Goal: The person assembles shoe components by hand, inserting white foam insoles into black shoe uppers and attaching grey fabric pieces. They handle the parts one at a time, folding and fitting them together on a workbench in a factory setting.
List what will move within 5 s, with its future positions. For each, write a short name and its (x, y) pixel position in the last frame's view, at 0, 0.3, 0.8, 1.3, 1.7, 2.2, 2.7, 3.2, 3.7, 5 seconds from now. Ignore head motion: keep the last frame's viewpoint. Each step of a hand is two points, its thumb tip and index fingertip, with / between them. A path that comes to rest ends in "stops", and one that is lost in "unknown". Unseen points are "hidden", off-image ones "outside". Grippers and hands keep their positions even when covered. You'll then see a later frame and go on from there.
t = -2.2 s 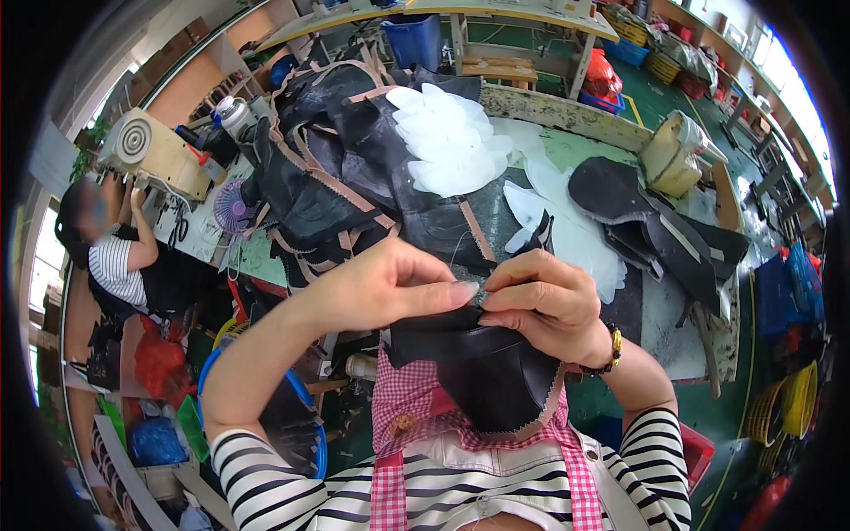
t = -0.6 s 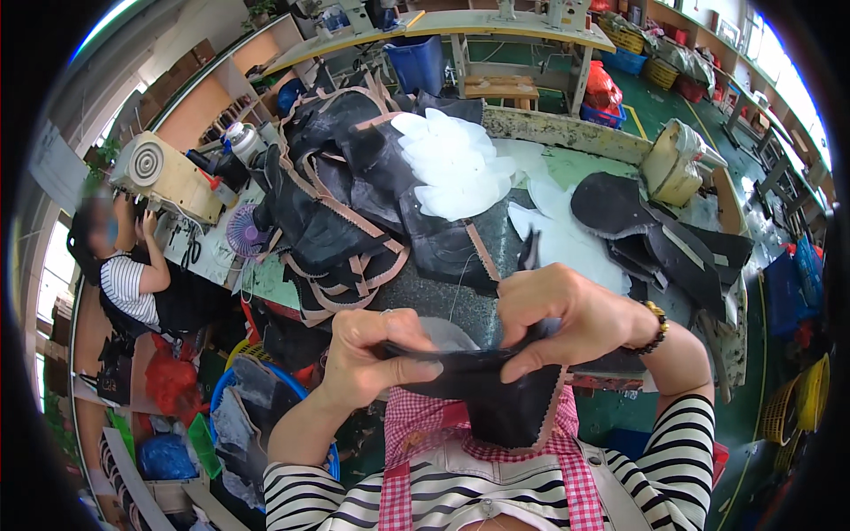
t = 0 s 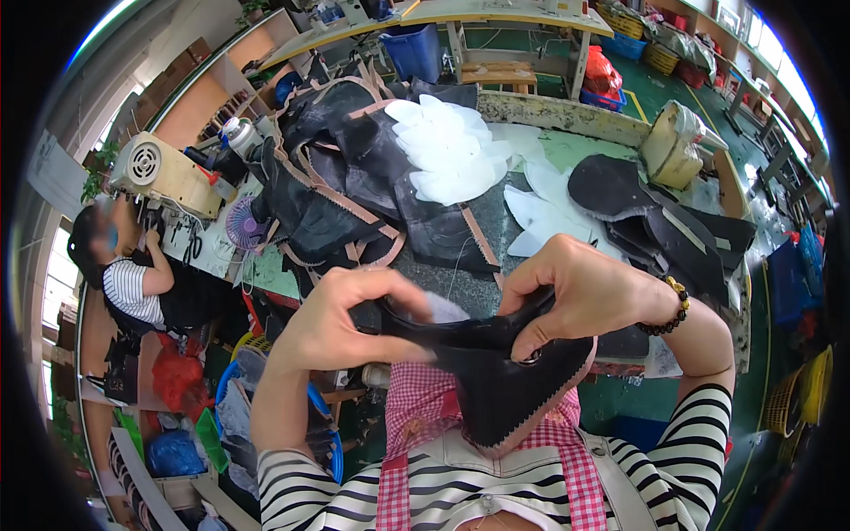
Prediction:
black shoe upper with grey fleece lining: (494, 369) (493, 355) (484, 334) (516, 266) (509, 273) (508, 271) (503, 282) (494, 284) (494, 286) (526, 283)
left hand: (431, 357)/(425, 325) (479, 352)/(464, 334) (478, 304)/(471, 283) (494, 353)/(500, 333) (422, 275)/(435, 260) (423, 281)/(425, 273) (420, 332)/(421, 329) (414, 351)/(418, 343) (430, 327)/(424, 325) (434, 330)/(400, 301)
right hand: (519, 356)/(511, 326) (516, 324)/(504, 299) (530, 301)/(551, 270) (522, 328)/(504, 298) (497, 341)/(493, 293) (523, 336)/(521, 315) (523, 333)/(503, 316) (504, 351)/(488, 332) (510, 360)/(489, 337) (477, 295)/(471, 270)

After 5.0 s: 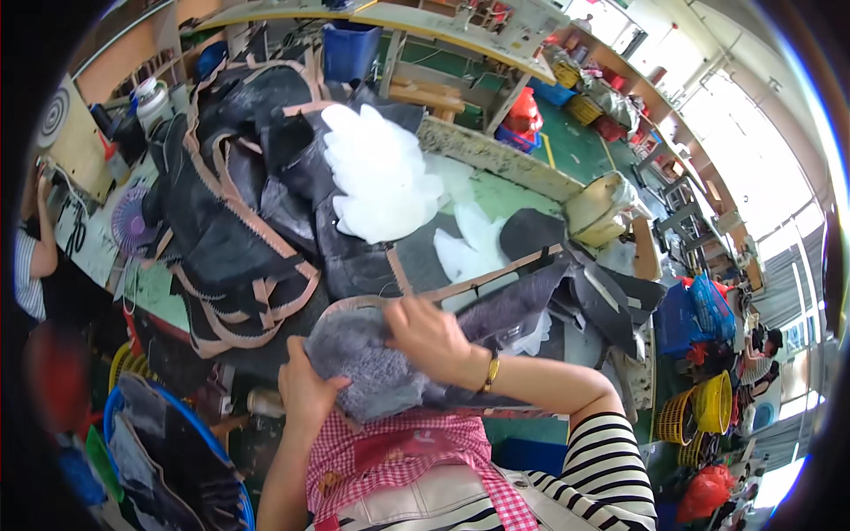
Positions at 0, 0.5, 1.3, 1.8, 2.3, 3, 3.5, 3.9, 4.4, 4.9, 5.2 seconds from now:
black shoe upper with grey fleece lining: (452, 339) (441, 388) (430, 359) (412, 372) (379, 364) (396, 384) (399, 387) (383, 414) (334, 319) (427, 307) (431, 304)
left hand: (346, 380)/(308, 346) (362, 405)/(342, 381) (345, 377)/(346, 358) (327, 429)/(343, 409) (329, 393)/(316, 371) (364, 398)/(356, 391) (372, 436)/(387, 401) (335, 447)/(340, 414) (311, 369)/(299, 334) (401, 372)/(402, 354) (403, 347)/(410, 330)
right hand: (398, 349)/(397, 324) (404, 403)/(380, 374) (384, 346)/(380, 316) (415, 358)/(387, 352) (424, 336)/(411, 299) (401, 356)/(405, 339) (413, 352)/(382, 320) (415, 386)/(385, 381) (413, 261)/(414, 192) (484, 309)/(475, 269) (459, 349)/(458, 317)

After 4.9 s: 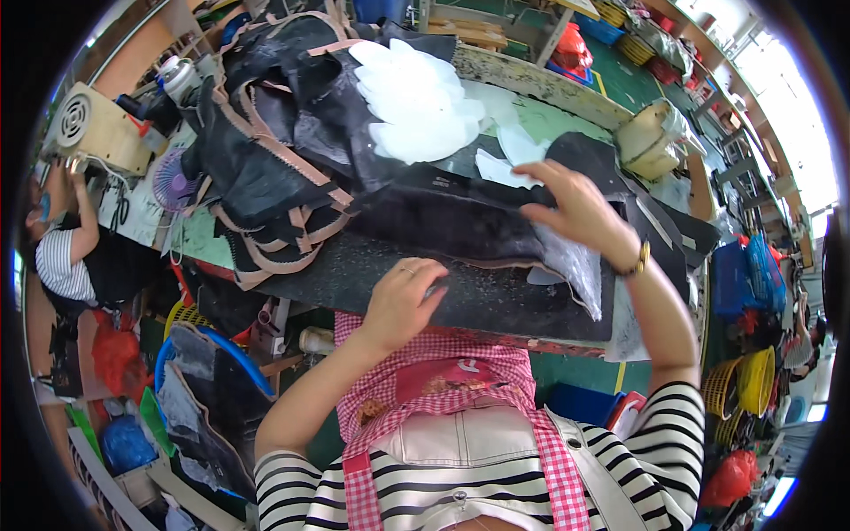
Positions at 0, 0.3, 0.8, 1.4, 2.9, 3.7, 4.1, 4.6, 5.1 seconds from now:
black shoe upper with grey fleece lining: (471, 226) (476, 224) (503, 226) (485, 216) (487, 203) (491, 214) (493, 202) (470, 231) (476, 239)
white foam insert: hidden hidden (450, 215) hidden hidden hidden hidden (410, 146) hidden
left hand: (443, 294)/(444, 275) (447, 268)/(453, 249) (482, 263)/(474, 238) (448, 240)/(459, 230) (431, 161)/(424, 160) (431, 170)/(423, 156) (461, 175)/(441, 136) (433, 202)/(407, 157) (438, 222)/(354, 160)
right hand: (531, 228)/(521, 187) (506, 273)/(506, 238) (526, 250)/(526, 242) (511, 264)/(520, 252) (465, 284)/(470, 215) (477, 170)/(482, 122) (495, 140)/(505, 77) (478, 186)/(486, 163) (451, 147)/(470, 121)

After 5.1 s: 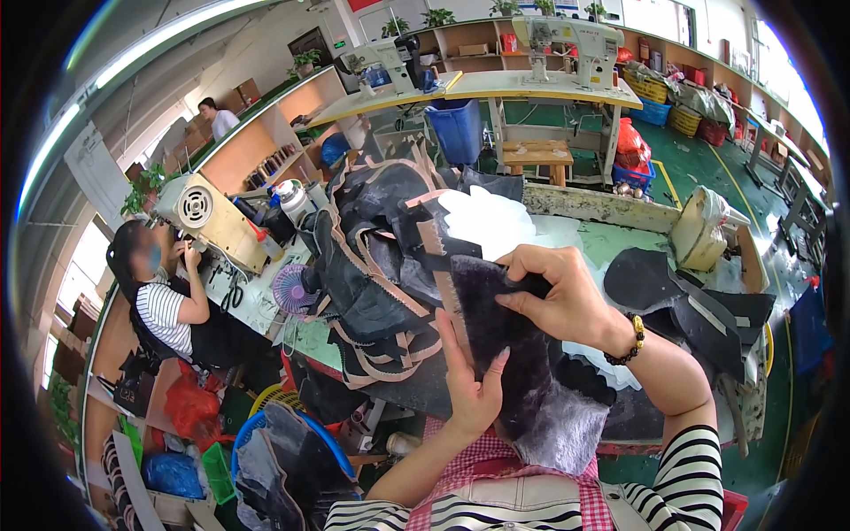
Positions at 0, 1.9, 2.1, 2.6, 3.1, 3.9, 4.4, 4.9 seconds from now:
black shoe upper with grey fleece lining: (525, 361) (507, 370) (500, 379) (519, 407) (542, 374) (554, 397) (558, 456) (560, 460)
left hand: (502, 350)/(442, 308) (455, 341)/(456, 328) (433, 335)/(434, 321) (483, 354)/(476, 351) (508, 381)/(508, 338) (498, 400)/(516, 368) (477, 475)/(495, 450) (482, 483)/(493, 458)
right hand: (503, 300)/(515, 280) (501, 315)/(523, 324) (503, 347)/(511, 343) (521, 374)/(526, 361) (573, 399)/(563, 362) (612, 385)/(594, 373) (578, 453)/(560, 419) (561, 465)/(554, 428)

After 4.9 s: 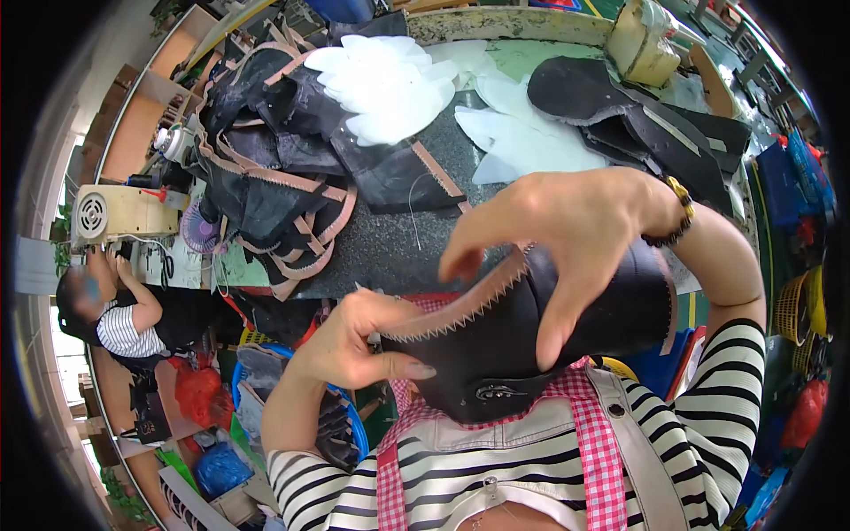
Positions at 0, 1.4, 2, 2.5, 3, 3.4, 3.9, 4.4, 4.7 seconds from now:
black shoe upper with grey fleece lining: (518, 332) (448, 218) (448, 192) (500, 362) (456, 339) (456, 352) (455, 353) (465, 352) (475, 346)
left hand: (427, 380)/(430, 343) (351, 169)/(396, 148) (408, 240)/(398, 209) (448, 365)/(451, 347) (470, 380)/(449, 349) (459, 388)/(490, 374) (458, 391)/(479, 377) (462, 364)/(447, 335) (466, 377)/(458, 362)
right hand: (518, 344)/(497, 288) (502, 232)/(463, 189) (561, 255)/(535, 172) (475, 354)/(498, 302) (528, 314)/(508, 291) (545, 338)/(541, 321) (542, 343)/(540, 329) (540, 345)/(534, 332) (530, 326)/(544, 301)

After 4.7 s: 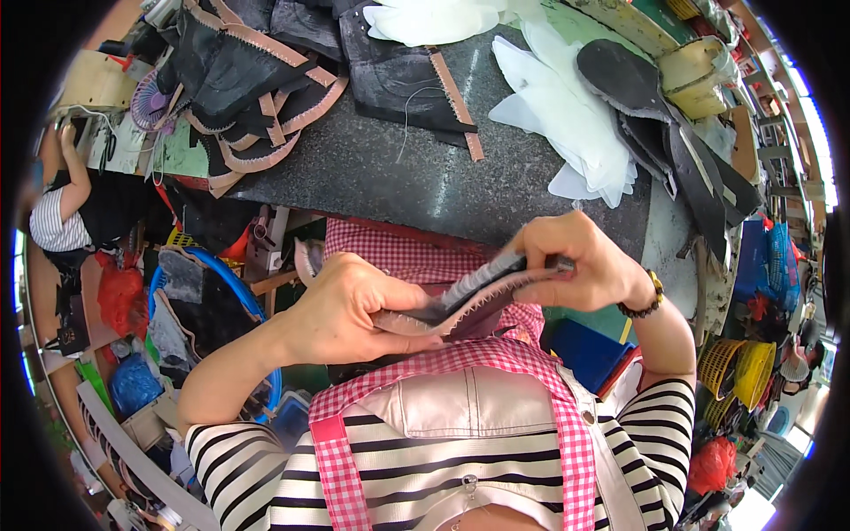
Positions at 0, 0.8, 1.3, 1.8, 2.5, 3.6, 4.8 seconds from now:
black shoe upper with grey fleece lining: (452, 305) (480, 238) (480, 329) (381, 109) (380, 154) (197, 338) (193, 325)
black shoe upper with tan trim: (394, 73) (394, 73) (394, 73) (394, 73) (394, 73) (394, 73) outside
left hand: (434, 343)/(426, 321) (407, 272)/(376, 255) (462, 303)/(468, 266) (417, 205)/(433, 178) (418, 216)/(427, 195) (201, 290)/(176, 297) unknown
right hand: (521, 298)/(545, 274) (517, 184)/(516, 179) (479, 342)/(489, 272) (606, 207)/(625, 198) (483, 244)/(484, 153) (317, 445)/(245, 452) (432, 64)/(439, 16)

